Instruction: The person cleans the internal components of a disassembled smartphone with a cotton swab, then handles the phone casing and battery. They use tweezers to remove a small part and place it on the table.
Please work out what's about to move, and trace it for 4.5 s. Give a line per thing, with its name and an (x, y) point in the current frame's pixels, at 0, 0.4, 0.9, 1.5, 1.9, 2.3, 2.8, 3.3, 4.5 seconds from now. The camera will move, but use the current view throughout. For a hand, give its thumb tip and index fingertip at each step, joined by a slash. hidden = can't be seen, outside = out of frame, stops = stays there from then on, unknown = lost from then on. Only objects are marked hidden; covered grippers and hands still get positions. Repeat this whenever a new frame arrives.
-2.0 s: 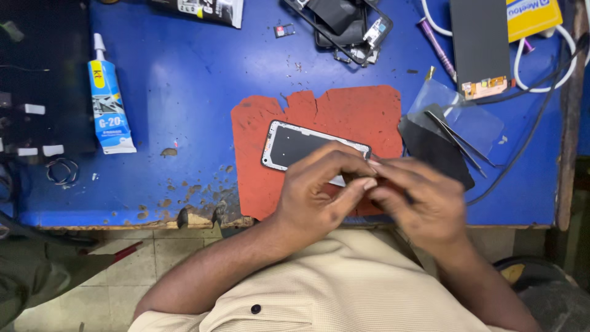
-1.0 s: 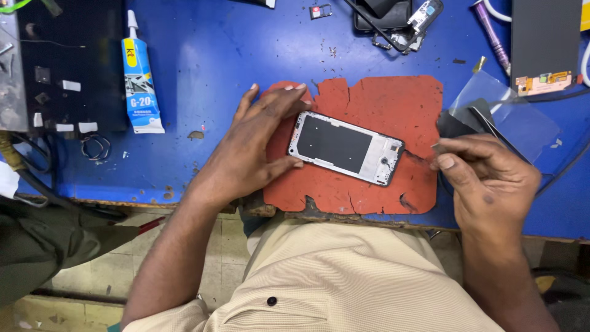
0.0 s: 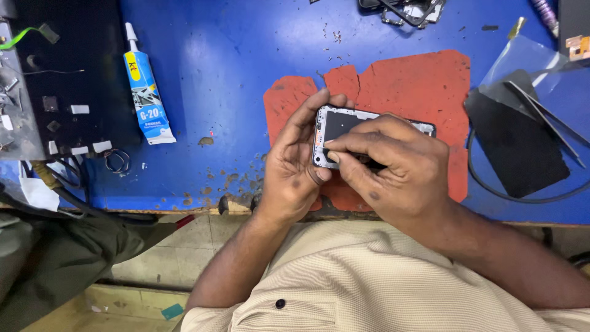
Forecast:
smartphone body with silver frame and black panel: (373, 144) (374, 145) (375, 143) (376, 145) (376, 145) (376, 146) (357, 184) (347, 181) (341, 158)
small thin metal blade: (326, 150) (326, 149) (325, 150) (324, 161) (324, 167) (325, 169) (324, 124) (327, 123) (320, 153)
left hand: (330, 171)/(323, 92) (331, 173)/(325, 98) (335, 170)/(327, 93) (337, 174)/(328, 100) (338, 174)/(327, 102) (340, 176)/(329, 97) (306, 135)/(347, 94) (308, 116)/(357, 88) (304, 87)/(356, 85)
right hand: (341, 154)/(338, 140) (339, 153)/(336, 139) (337, 152)/(334, 138) (331, 164)/(335, 151) (331, 172)/(333, 159) (337, 173)/(332, 160) (339, 126)/(337, 113) (332, 125)/(332, 114) (329, 158)/(329, 146)

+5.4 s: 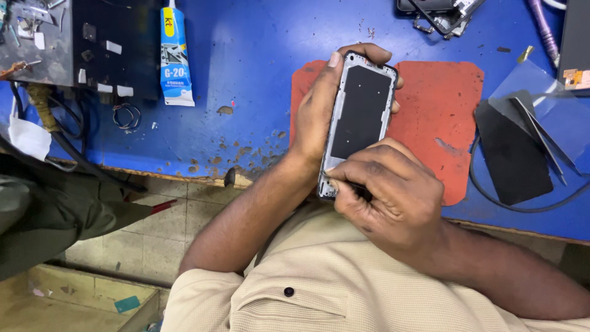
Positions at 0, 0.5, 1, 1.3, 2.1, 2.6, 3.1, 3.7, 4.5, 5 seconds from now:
smartphone body with silver frame and black panel: (358, 127) (360, 126) (366, 127) (383, 136) (412, 125) (399, 141) stops
small thin metal blade: (328, 178) (327, 196) (355, 174) (414, 168) (418, 186) (367, 116) (362, 118) (359, 123) (358, 135) (356, 133)
left hand: (334, 52)/(382, 60) (337, 52)/(385, 54) (349, 55)/(395, 65) (372, 54)/(424, 66) (369, 168)/(362, 82) (364, 181)/(357, 100) (366, 180)/(359, 104) (368, 177)/(358, 107) (363, 178)/(362, 98) (355, 168)/(356, 98)
right hand: (336, 178)/(339, 168) (336, 193)/(337, 184) (370, 174)/(370, 167) (428, 165)/(426, 162) (428, 185)/(423, 177) (377, 119)/(380, 107) (372, 124)/(375, 111) (367, 127)/(371, 116) (367, 137)/(371, 125) (361, 139)/(367, 127)

